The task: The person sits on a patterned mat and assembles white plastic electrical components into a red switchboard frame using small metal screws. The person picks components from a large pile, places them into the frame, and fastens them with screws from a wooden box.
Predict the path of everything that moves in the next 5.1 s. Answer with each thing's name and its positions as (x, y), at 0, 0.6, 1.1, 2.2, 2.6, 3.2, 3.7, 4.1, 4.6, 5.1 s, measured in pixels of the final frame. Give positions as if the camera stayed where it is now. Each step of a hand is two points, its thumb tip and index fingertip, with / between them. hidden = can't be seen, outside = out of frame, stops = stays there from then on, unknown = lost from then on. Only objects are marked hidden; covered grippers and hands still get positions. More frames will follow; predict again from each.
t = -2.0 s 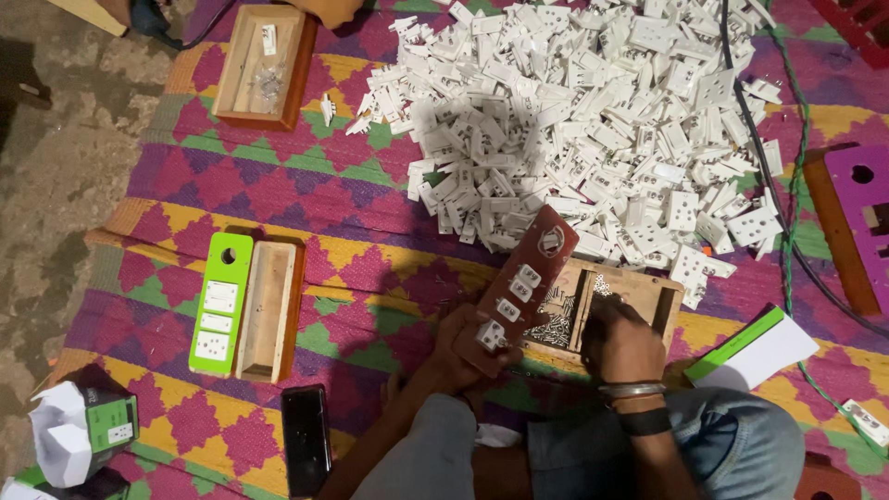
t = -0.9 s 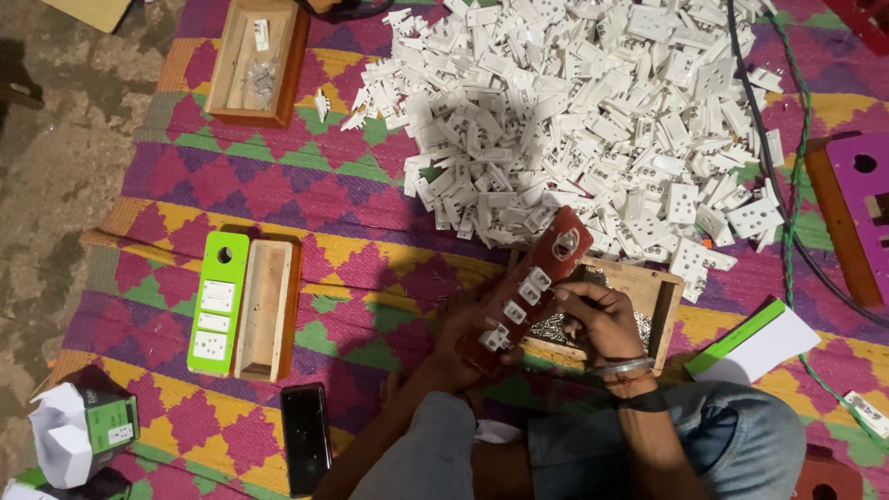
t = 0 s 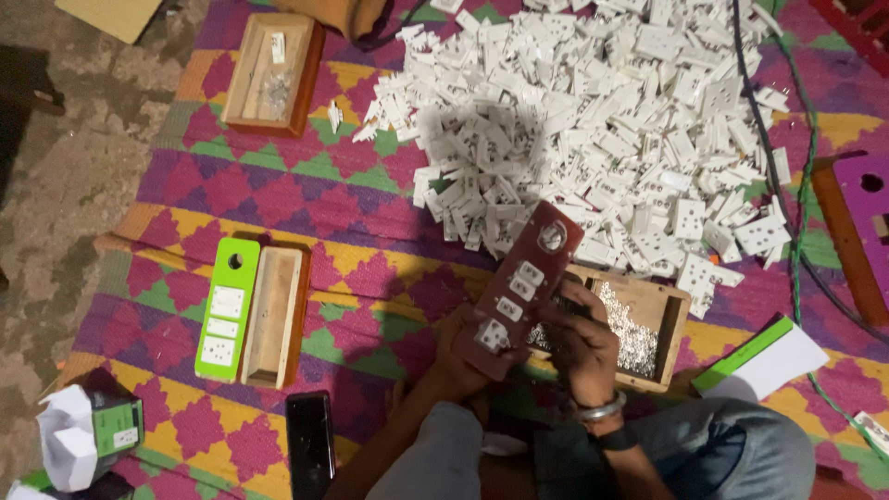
red faceplate with white switches: (521, 289) (524, 286) (521, 285) (519, 284) (518, 283) (528, 291) (535, 297) (553, 311) (556, 308) (559, 307)
left hand: (482, 309)/(515, 293) (487, 308)/(515, 292) (487, 308)/(517, 290) (482, 306)/(518, 290) (482, 300)/(519, 288) (502, 317)/(528, 295) (502, 324)/(526, 297) (522, 350)/(543, 308) (525, 364)/(556, 300) (530, 359)/(554, 297)
right hand: (557, 323)/(548, 305) (598, 351)/(606, 331) (610, 345)/(605, 333) (547, 323)/(547, 316) (551, 340)/(565, 302) (607, 337)/(609, 313) (607, 339)/(613, 323) (577, 307)/(578, 297) (579, 306)/(580, 296) (591, 287)/(595, 291)

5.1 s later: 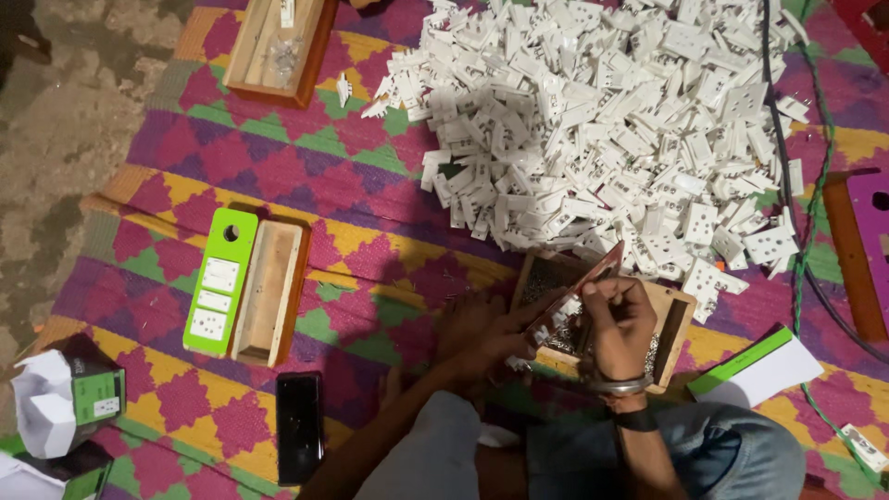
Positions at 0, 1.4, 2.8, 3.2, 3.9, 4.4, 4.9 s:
red faceplate with white switches: (558, 303) (557, 302) (556, 314) (559, 313) stops
left hand: (526, 353)/(555, 293) (529, 354)/(557, 295) (513, 348)/(530, 298) (528, 351)/(545, 302) (498, 326)/(528, 284) (489, 321)/(534, 285) (498, 325)/(547, 306)
right hand: (591, 285)/(595, 290) (579, 303)/(600, 298) (583, 290)/(599, 287) (590, 286)/(608, 282) (635, 284)/(640, 274) (631, 282)/(639, 270) (633, 279)/(642, 264)

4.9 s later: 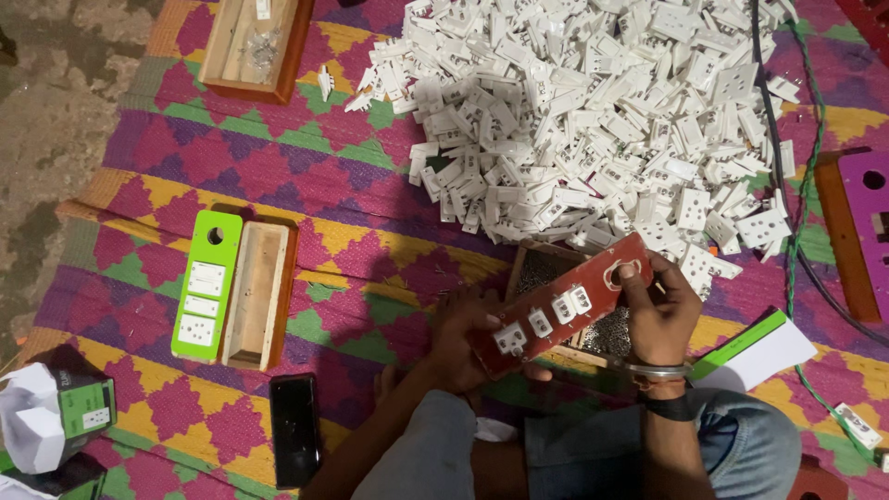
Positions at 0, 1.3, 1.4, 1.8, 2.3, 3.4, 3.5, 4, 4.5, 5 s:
red faceplate with white switches: (561, 306) (549, 286) (549, 288) (551, 290) (558, 297) (559, 293) (558, 296) (560, 294) (550, 285) (263, 284)
left hand: (494, 318)/(543, 298) (483, 309)/(517, 295) (486, 307)/(517, 295) (488, 313)/(499, 290) (503, 322)/(503, 297) (512, 327)/(552, 283) (522, 339)/(550, 290) (526, 340)/(550, 292) (497, 327)/(532, 283) (315, 331)/(308, 277)
right hand: (627, 267)/(636, 252) (601, 339)/(599, 324) (601, 347)/(597, 322) (597, 343)/(600, 336) (590, 309)/(592, 301) (568, 303)/(578, 293) (575, 292)/(581, 291) (579, 290)/(597, 286) (645, 290)/(648, 290) (652, 266)/(655, 274)

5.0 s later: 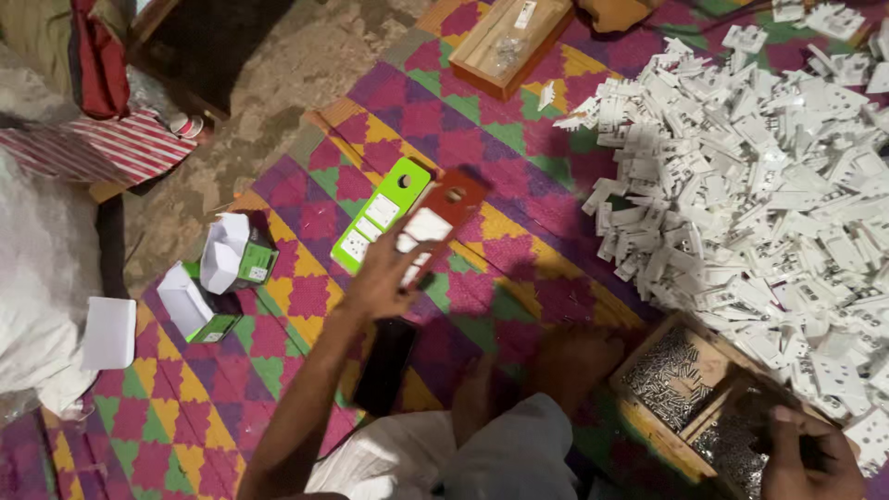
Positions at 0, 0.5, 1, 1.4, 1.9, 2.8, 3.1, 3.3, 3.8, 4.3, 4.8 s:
red faceplate with white switches: (433, 229) (414, 233) stops
red faceplate with empty cutouts: hidden outside outside outside (662, 408) (774, 388) (758, 397) (747, 395) (727, 405) (723, 399) (717, 408)
narrow wooden switchboard base with orange sides: hidden outside outside outside (643, 395) (413, 202) (415, 197) (433, 213) (447, 271) (438, 266) (438, 266)
left hand: (418, 291)/(438, 244) (399, 244)/(408, 208) (428, 299)/(434, 262) (590, 389)/(617, 328) (634, 436)/(647, 339) (392, 170)/(390, 176) (399, 170)/(386, 180) (414, 198)/(414, 200) (443, 287)/(460, 278) (470, 276)/(467, 271) (466, 206)/(473, 180)
right hand: (778, 411)/(777, 421) (715, 420)/(723, 419) outside outside (637, 407)/(665, 380) (743, 397)/(751, 366) (742, 396)/(752, 366) (728, 395)/(735, 367) (711, 415)/(732, 391) (708, 409)/(729, 381) (705, 419)/(728, 386)

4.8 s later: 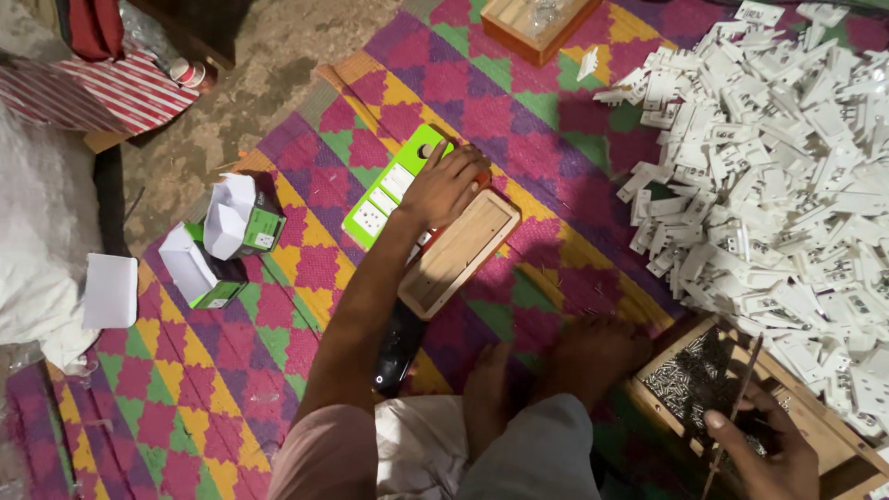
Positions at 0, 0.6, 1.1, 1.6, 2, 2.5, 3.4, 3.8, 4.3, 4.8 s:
red faceplate with empty cutouts: (733, 414) (713, 398) (661, 401) (740, 390) (664, 370) (695, 386) (685, 339) (681, 337) (694, 344) (696, 345)
white five-pin socket: hidden hidden hidden hidden hidden (884, 402) (612, 335) (610, 331) (621, 341) (624, 340)
left hand: (486, 182)/(496, 154) (557, 279)/(569, 260) (616, 316)/(634, 319) (607, 302)/(664, 326) (579, 327)/(607, 327) (623, 320)/(660, 326) (601, 309)/(624, 295) (601, 303)/(630, 292) (618, 323)/(638, 308) (627, 346)/(639, 313)
right hand: (714, 418)/(740, 386) (666, 418)/(759, 380) (682, 432)/(751, 393) (704, 416)/(726, 404) (885, 450)/(865, 451) outside (636, 383)/(667, 377) (658, 391)/(666, 382) (626, 379)/(622, 368) (621, 367)/(631, 370)

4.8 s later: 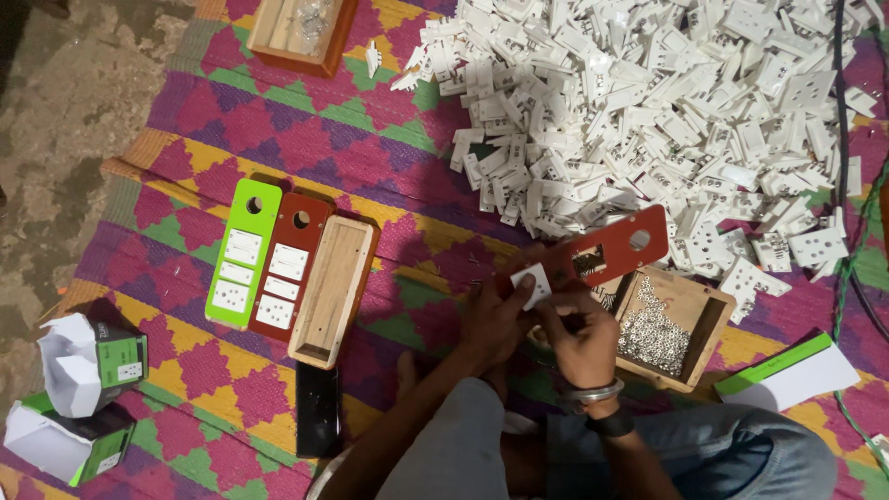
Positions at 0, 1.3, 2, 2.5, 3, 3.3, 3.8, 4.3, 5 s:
red faceplate with empty cutouts: (586, 260) (602, 274) (612, 277) (620, 268) (655, 277) (583, 220) (616, 240) (596, 229) (592, 222)
white five-pin socket: (532, 285) (541, 296) (540, 303) (556, 289) (585, 301) (535, 259) (560, 271) (548, 263) (543, 263)
left hand: (536, 289)/(533, 255) (540, 284)/(551, 264) (538, 285)/(537, 279) (548, 295)/(537, 260) (554, 314)/(557, 294) (519, 268)/(527, 252) (545, 284)/(540, 264) (532, 255)/(540, 244) (527, 279)/(524, 267)
right hand: (542, 308)/(552, 305) (549, 293)/(549, 286) (551, 290)/(566, 291) (640, 283)/(625, 282) (664, 272)/(647, 278) (662, 287)/(666, 285) (606, 332)/(608, 313) (669, 299)/(676, 276) (664, 321)/(675, 296)

